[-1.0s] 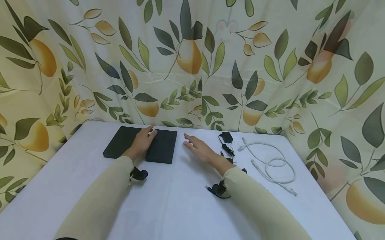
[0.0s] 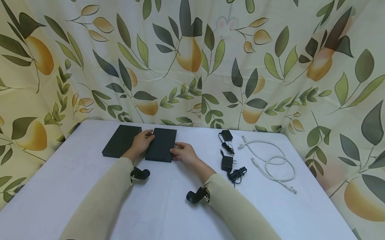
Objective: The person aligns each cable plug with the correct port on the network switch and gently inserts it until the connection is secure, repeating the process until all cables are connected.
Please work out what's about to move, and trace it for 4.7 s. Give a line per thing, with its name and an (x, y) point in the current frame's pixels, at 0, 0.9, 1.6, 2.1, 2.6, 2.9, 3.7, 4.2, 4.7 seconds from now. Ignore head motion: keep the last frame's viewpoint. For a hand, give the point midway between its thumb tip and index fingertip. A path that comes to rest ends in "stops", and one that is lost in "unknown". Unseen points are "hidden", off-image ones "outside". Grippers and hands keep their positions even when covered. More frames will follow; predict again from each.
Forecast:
black network switch: (161, 145) (161, 145) (162, 145) (164, 146) (172, 148) (176, 148) (186, 151) (190, 152) (190, 152)
left hand: (160, 132) (160, 133) (159, 134) (162, 136) (169, 137) (173, 139) (182, 141) (187, 142) (187, 135)
right hand: (180, 147) (178, 150) (179, 151) (182, 152) (190, 153) (194, 154) (204, 157) (208, 159) (208, 161)

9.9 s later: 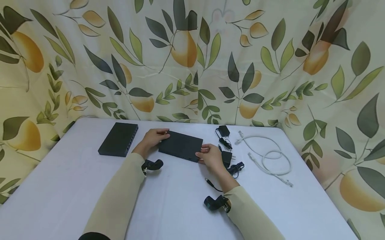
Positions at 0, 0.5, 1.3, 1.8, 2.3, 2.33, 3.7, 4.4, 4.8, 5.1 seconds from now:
right hand: (205, 151) (208, 146) (210, 143) (214, 151) (216, 170) (216, 172) (215, 180) (214, 174) (210, 172) (209, 169)

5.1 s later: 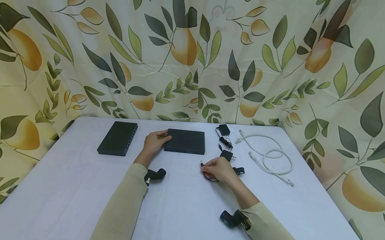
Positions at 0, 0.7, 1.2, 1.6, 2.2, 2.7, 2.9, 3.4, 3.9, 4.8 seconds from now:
right hand: (209, 169) (207, 164) (206, 162) (205, 160) (204, 159) (203, 159) (203, 159) (207, 156) stops

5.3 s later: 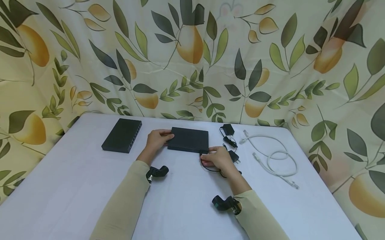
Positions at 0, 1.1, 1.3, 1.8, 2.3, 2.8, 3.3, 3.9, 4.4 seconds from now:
black power adapter with cable: (233, 157) (229, 160) (229, 160) (229, 160) (229, 159) (227, 158) (224, 157) (221, 154) (219, 152)
right hand: (211, 153) (243, 150) (242, 154) (241, 157) (240, 156) (238, 153) (236, 151) (232, 146) (230, 145)

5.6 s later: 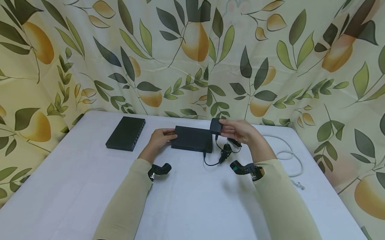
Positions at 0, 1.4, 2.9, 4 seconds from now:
black power adapter with cable: (217, 130) (189, 123) (183, 133) (185, 135)
right hand: (228, 122) (200, 116) (194, 128) (210, 120)

